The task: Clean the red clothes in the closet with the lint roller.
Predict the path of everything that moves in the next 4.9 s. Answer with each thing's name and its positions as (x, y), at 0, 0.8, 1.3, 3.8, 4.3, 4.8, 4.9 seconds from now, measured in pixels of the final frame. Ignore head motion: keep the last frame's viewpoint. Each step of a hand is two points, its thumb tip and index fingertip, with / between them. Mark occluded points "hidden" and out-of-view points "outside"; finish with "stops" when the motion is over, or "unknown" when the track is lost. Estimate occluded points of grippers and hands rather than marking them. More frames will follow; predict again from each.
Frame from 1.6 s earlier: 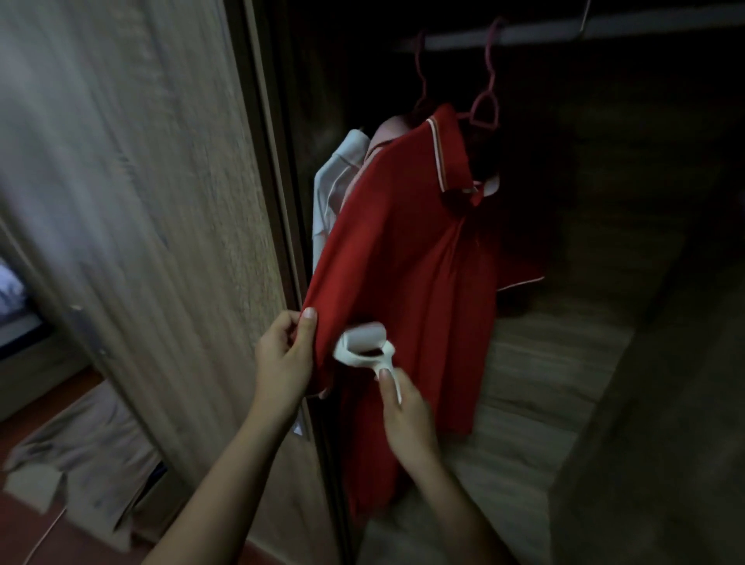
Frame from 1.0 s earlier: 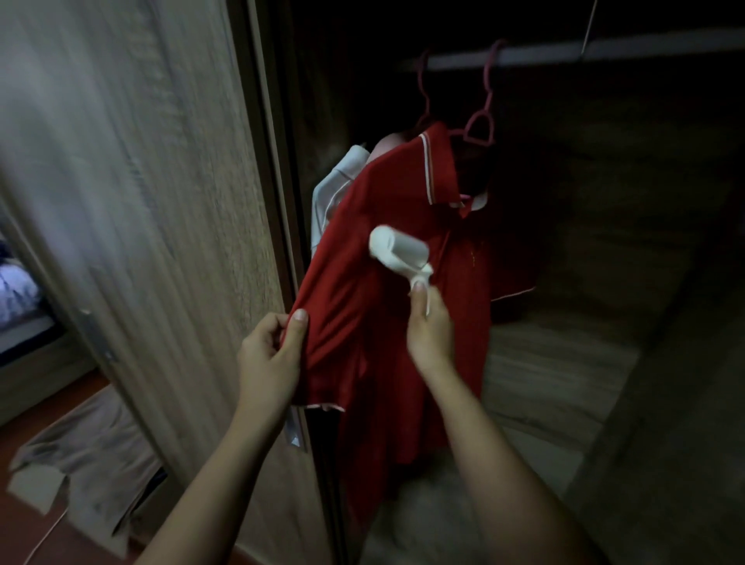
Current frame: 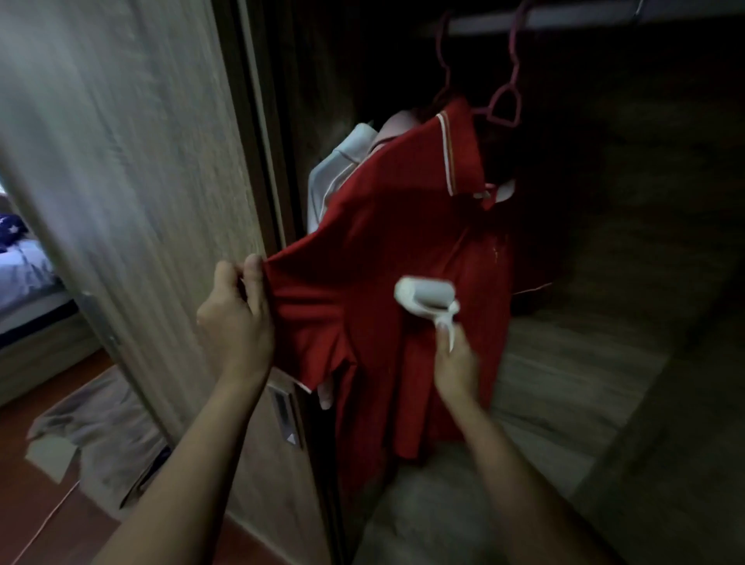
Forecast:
white lint roller: (427, 299) (494, 232) (497, 222) (428, 321) (412, 384) (312, 403) (315, 395)
red polo shirt with white trim: (390, 274) (393, 270) (390, 270) hidden hidden (328, 299) (323, 299)
pink plastic hanger: (505, 98) (493, 97) (491, 98) hidden hidden (463, 83) (460, 82)
right hand: (443, 327)/(437, 332) (500, 260)/(499, 265) (501, 255)/(504, 257) (442, 333)/(437, 341) (426, 404)/(414, 403) (326, 430)/(313, 406) (329, 407)/(325, 382)

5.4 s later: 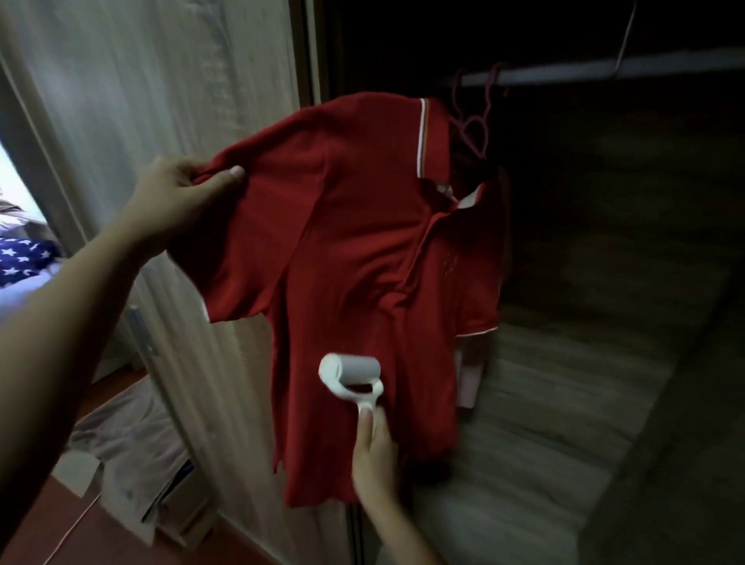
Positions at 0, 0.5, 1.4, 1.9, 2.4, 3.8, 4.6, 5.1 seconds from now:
white lint roller: (352, 377) (385, 353) (355, 409) (353, 474) (481, 336) (672, 319) hidden hidden
red polo shirt with white trim: (367, 291) (359, 289) (364, 272) (364, 278) (410, 318) (499, 356) hidden hidden
pink plastic hanger: (476, 128) (472, 130) (470, 134) (471, 137) (487, 133) (539, 128) hidden hidden
left hand: (240, 168)/(242, 185) (239, 176)/(240, 185) (242, 182)/(233, 208) (250, 192)/(248, 214) (367, 308)/(353, 316) (563, 213)/(521, 183) unknown
right hand: (365, 396)/(368, 381) (398, 383)/(381, 393) (360, 437)/(362, 436) (370, 486)/(378, 491) (490, 363)/(491, 367) (688, 368)/(671, 379) unknown

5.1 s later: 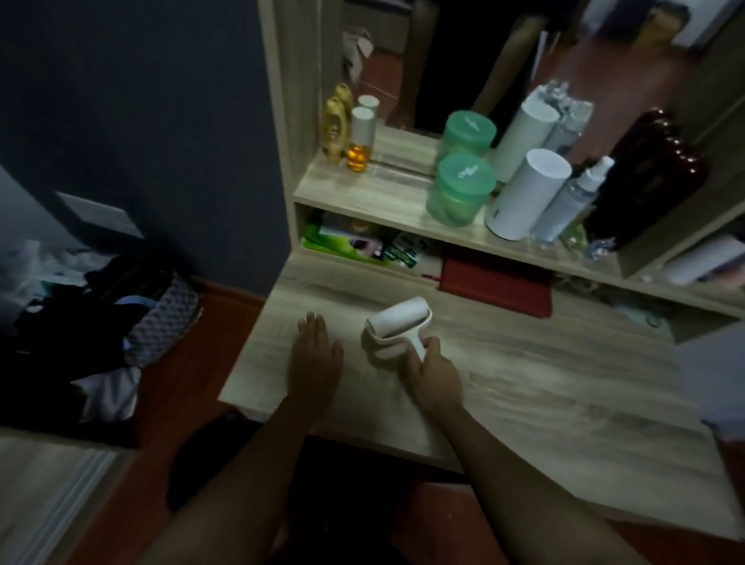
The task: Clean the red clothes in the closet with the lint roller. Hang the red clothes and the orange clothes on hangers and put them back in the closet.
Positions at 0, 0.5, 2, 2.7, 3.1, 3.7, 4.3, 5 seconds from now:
left hand: (339, 351)/(322, 345) (346, 321)/(324, 295) unknown
right hand: (408, 345)/(420, 348) (412, 318)/(428, 314) unknown

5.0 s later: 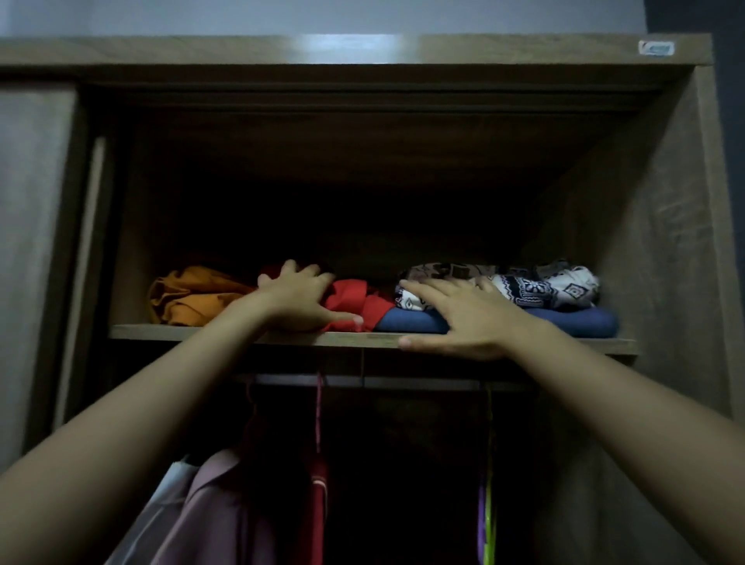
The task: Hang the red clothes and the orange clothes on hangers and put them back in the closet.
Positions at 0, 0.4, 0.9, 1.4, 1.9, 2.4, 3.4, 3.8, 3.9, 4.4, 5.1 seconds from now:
red polo shirt with yellow trim: (332, 305) (327, 298) (312, 275) (286, 344) outside hidden hidden hidden hidden outside outside
purple plastic hanger: (481, 516) (481, 516) (481, 516) (481, 516) (481, 516) (481, 516) (481, 516) (481, 516) (481, 516) (481, 516) (485, 476)
left hand: (359, 324)/(337, 269) (335, 292)/(341, 255) (315, 269)/(308, 206) (297, 368)/(319, 308) outside outside outside outside outside outside (487, 475)/(483, 496)
right hand: (401, 342)/(400, 280) (409, 342)/(407, 282) (406, 338)/(404, 282) (407, 346)/(410, 282) outside outside outside outside outside outside outside

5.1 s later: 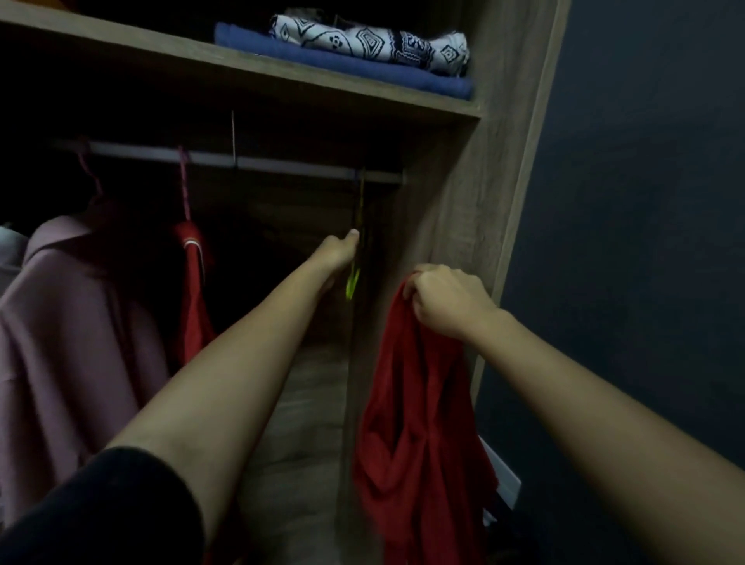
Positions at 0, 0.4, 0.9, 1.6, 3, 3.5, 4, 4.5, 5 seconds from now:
red polo shirt with yellow trim: (421, 431) (398, 434) (352, 451) (334, 518) outside (230, 562) (194, 532) (188, 534) (233, 469)
purple plastic hanger: (353, 239) (334, 228) (273, 351) (272, 376) (288, 411) (254, 389) (196, 335) (209, 343) (259, 270)
left hand: (355, 234)/(349, 256) (341, 232)/(333, 239) (238, 454)/(234, 469) (168, 412)/(153, 402) (188, 469)/(184, 440) (101, 431)/(120, 412) (30, 389)/(48, 370) (60, 398)/(75, 374) (229, 346)/(213, 321)
right hand: (415, 291)/(403, 293) (425, 293)/(397, 285) (390, 322)/(364, 298) (290, 342)/(324, 345) (314, 382)/(335, 391) (348, 374)/(333, 369) (377, 340)/(368, 357) (306, 340)/(301, 324) (228, 285)/(234, 295)

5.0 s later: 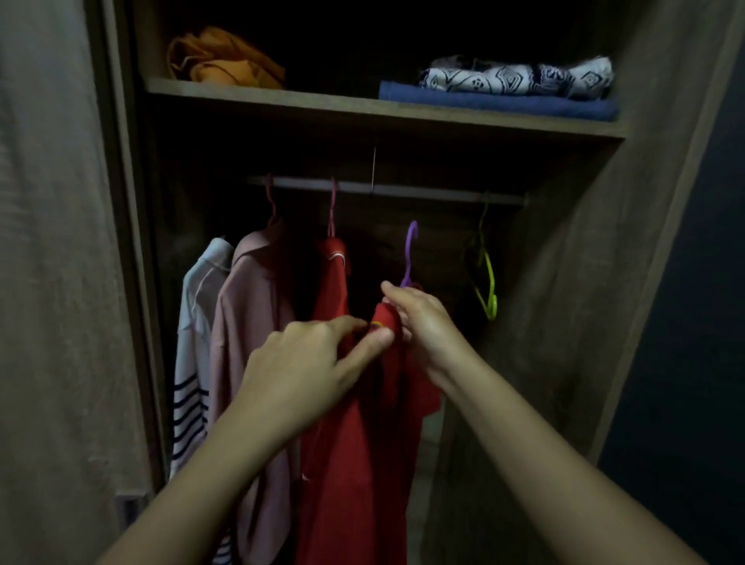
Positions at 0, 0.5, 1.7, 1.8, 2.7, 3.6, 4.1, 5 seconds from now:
red polo shirt with white trim: (332, 291) (333, 360) (313, 348) (312, 350) stops
red polo shirt with yellow trim: (370, 443) (418, 372) (384, 333) stops
purple plastic hanger: (406, 277) (417, 238) (401, 219) stops
orange garment: (223, 61) (223, 61) (223, 61) (223, 61) (258, 74) (265, 120) (415, 475) outside
pink collared top: (250, 326) (250, 326) (265, 333) (271, 331) (266, 337) stops
left hand: (391, 333)/(369, 316) (357, 270)/(354, 264) (279, 253)/(276, 251) (271, 255)/(273, 248) (268, 81)/(254, 43) (272, 114)/(280, 62) (420, 444)/(399, 407) (497, 449)/(483, 420)
right hand: (377, 289)/(379, 298) (402, 280)/(401, 251) (308, 280)/(308, 262) (313, 284)/(312, 262) (374, 125)/(375, 95) (351, 144)/(380, 42) (452, 437)/(456, 405) (491, 468)/(498, 411)

